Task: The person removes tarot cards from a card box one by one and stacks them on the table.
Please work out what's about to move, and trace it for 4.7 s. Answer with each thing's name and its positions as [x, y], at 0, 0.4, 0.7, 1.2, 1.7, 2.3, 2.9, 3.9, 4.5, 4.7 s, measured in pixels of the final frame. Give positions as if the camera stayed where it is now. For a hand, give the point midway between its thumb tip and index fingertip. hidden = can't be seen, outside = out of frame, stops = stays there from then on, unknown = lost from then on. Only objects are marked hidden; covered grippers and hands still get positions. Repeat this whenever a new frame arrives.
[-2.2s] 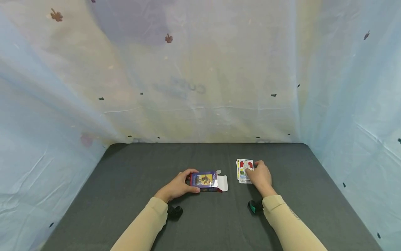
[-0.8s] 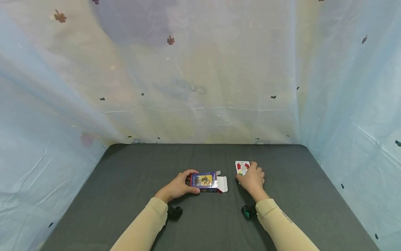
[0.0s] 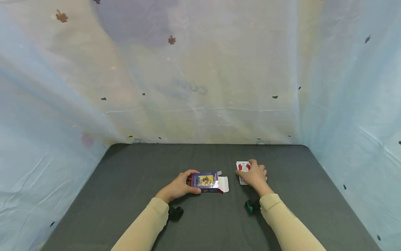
right hand: [242, 167] [239, 166] [239, 166] [239, 167] [243, 169] [243, 172] [241, 170] [217, 187] [217, 191] [218, 191]

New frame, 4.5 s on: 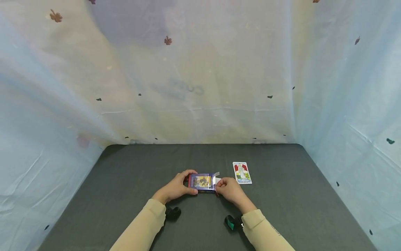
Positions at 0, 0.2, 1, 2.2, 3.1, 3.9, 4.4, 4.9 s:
tarot card with red-robed figure: hidden hidden hidden [219, 179] [227, 183] [225, 187] [227, 181] [244, 169]
right hand: [214, 190] [215, 191] [214, 188] [222, 184] [227, 181] [226, 186] [228, 180] [246, 167]

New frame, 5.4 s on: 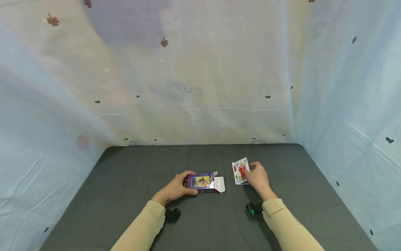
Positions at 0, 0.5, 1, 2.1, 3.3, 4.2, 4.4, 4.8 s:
right hand: [246, 169] [248, 171] [248, 173] [241, 172] [236, 171] [223, 183] [221, 184] [218, 187]

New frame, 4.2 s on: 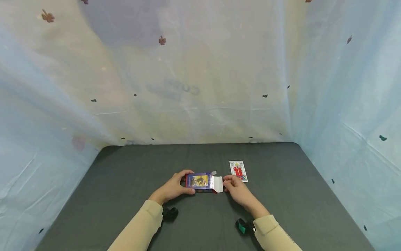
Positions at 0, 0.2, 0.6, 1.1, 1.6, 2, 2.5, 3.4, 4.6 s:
right hand: [221, 182] [219, 183] [216, 185] [215, 188] [215, 184] [212, 182] [212, 186] [213, 188] [217, 182]

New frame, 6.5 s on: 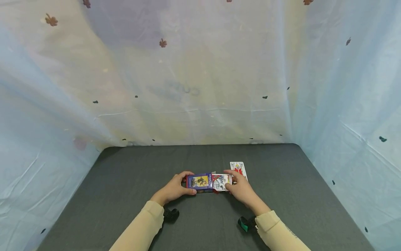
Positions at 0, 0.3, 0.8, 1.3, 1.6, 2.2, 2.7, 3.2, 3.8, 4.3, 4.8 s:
tarot card with rider on white horse: [221, 182] [222, 182] [223, 184] [224, 184] [226, 180] [234, 172] [241, 167] [244, 167] [244, 168] [243, 171] [241, 175]
right hand: [222, 179] [222, 181] [224, 182] [224, 183] [227, 178] [235, 173] [243, 168] [248, 167] [249, 169] [248, 172] [249, 174]

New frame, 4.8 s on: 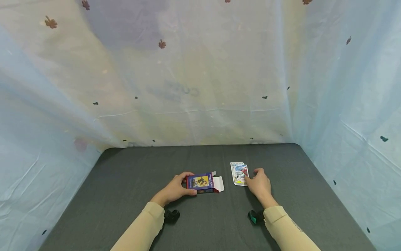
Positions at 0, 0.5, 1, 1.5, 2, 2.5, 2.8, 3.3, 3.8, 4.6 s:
right hand: [250, 174] [241, 180] [241, 180] [243, 179] [244, 177] [231, 174] [222, 176] [214, 180] [212, 184] [213, 186]

